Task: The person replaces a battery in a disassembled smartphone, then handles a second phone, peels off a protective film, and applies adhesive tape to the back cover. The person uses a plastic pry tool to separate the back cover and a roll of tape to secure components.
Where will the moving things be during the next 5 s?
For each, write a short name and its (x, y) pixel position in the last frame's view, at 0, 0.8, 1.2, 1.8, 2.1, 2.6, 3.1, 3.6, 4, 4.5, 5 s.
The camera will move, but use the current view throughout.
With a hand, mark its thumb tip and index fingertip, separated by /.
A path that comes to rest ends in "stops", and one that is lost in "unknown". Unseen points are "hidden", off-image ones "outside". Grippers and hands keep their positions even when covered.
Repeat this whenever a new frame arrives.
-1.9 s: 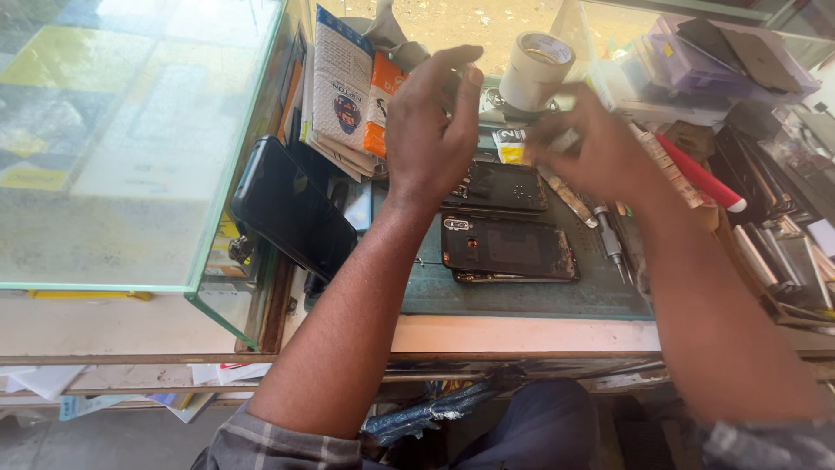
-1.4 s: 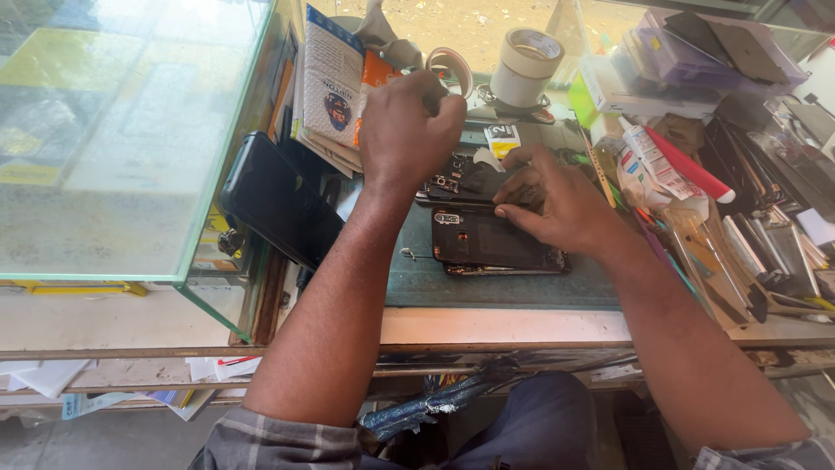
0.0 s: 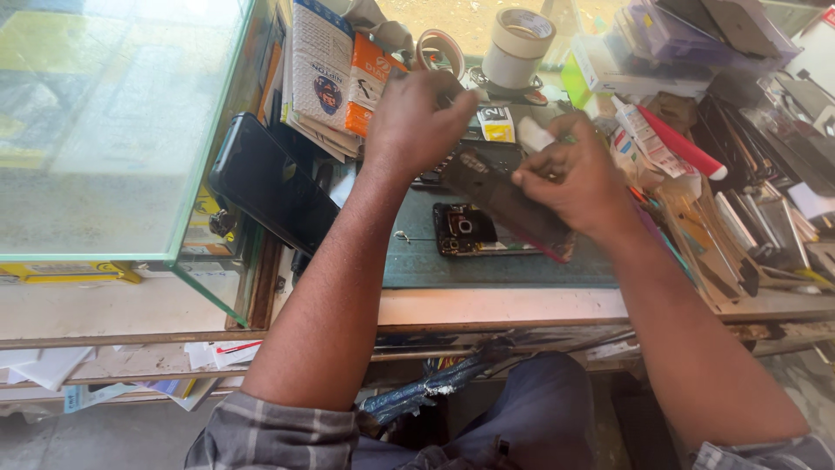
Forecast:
black and red phone back cover: (506, 202) (435, 362) (441, 367) (446, 378) (436, 375) (446, 371) (466, 339) (462, 326) (452, 325) (438, 326) (431, 335)
piece of white masking tape: (532, 133) (501, 274) (524, 300) (529, 308) (523, 317) (530, 345) (549, 335) (552, 337) (510, 315) (492, 301) (459, 307)
left hand: (475, 96)/(459, 106) (489, 416)/(440, 332) (476, 391)/(465, 325) (476, 381)/(478, 339) (468, 376)/(472, 348) (470, 391)/(471, 363) (474, 393)/(486, 365) (474, 383)/(470, 357) (453, 356)/(456, 339) (428, 339)/(431, 334) (413, 329)/(416, 334)
right hand: (519, 178)/(548, 137) (468, 334)/(517, 286) (487, 352)/(542, 309) (509, 381)/(534, 318) (496, 393)/(529, 329) (491, 422)/(543, 351) (492, 412)/(561, 346) (497, 394)/(568, 346) (483, 384)/(529, 328) (460, 385)/(505, 317) (459, 386)/(476, 325)

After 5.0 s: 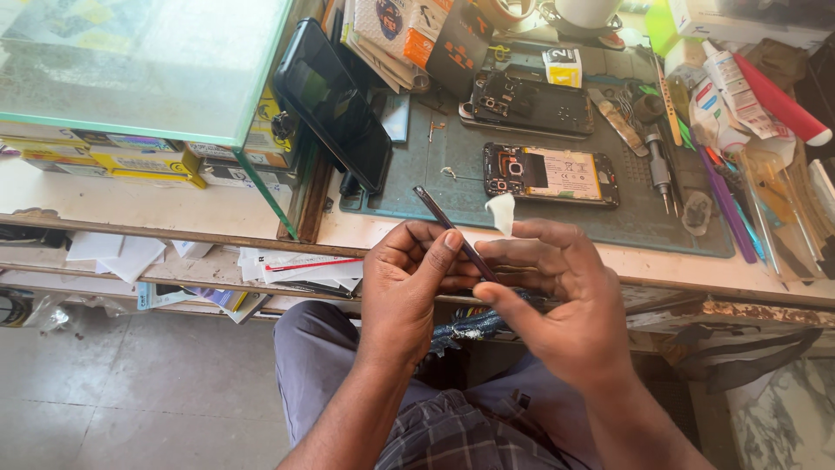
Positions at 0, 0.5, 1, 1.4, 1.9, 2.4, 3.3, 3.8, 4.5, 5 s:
black and red phone back cover: (467, 248) (483, 262) (496, 256) (498, 231) (492, 229) (490, 227) (492, 227) (492, 222) (477, 232) (479, 236)
piece of white masking tape: (501, 213) (527, 246) (515, 249) (522, 255) (512, 241) (515, 237) (514, 236) (510, 236) (497, 247) (506, 249)
left hand: (452, 234)/(453, 241) (465, 255)/(462, 258) (482, 260)/(478, 256) (492, 259)/(485, 253) (495, 259)/(492, 251) (498, 258)/(496, 252) (488, 248)/(496, 253) (482, 241)/(491, 245) (474, 247)/(485, 254) (458, 234)/(477, 252)
right hand: (492, 288)/(517, 231) (542, 243)/(560, 260) (534, 249)/(538, 212) (524, 274)/(548, 230) (513, 255)/(537, 214) (514, 250)/(539, 219) (511, 250)/(543, 206) (519, 250)/(554, 196) (504, 254)/(506, 241) (519, 251)/(518, 238)

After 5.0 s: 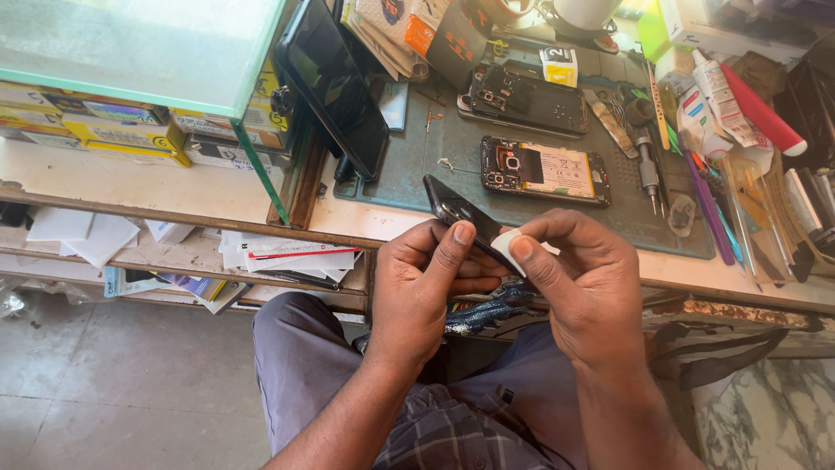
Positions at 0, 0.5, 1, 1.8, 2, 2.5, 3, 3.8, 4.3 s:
black and red phone back cover: (483, 230) (480, 226) (483, 227) (485, 227) (489, 227) (487, 236) (487, 247) (519, 272) (522, 277)
piece of white masking tape: (510, 244) (494, 240) (502, 241) (500, 237) (499, 240) (485, 234) (483, 250) (508, 282) (505, 287)
left hand: (463, 227)/(479, 247) (463, 231)/(486, 246) (478, 243)/(491, 252) (486, 246)/(483, 250) (485, 247)/(480, 249) (485, 243)/(475, 248) (483, 253)/(475, 253) (497, 287)/(492, 271) (493, 292)/(482, 286)
right hand: (524, 247)/(523, 234) (503, 252)/(507, 238) (503, 253)/(513, 240) (508, 256)/(514, 217) (510, 263)/(521, 219) (504, 268)/(491, 234) (495, 279)/(480, 218) (538, 297)/(526, 215) (532, 306)/(532, 215)

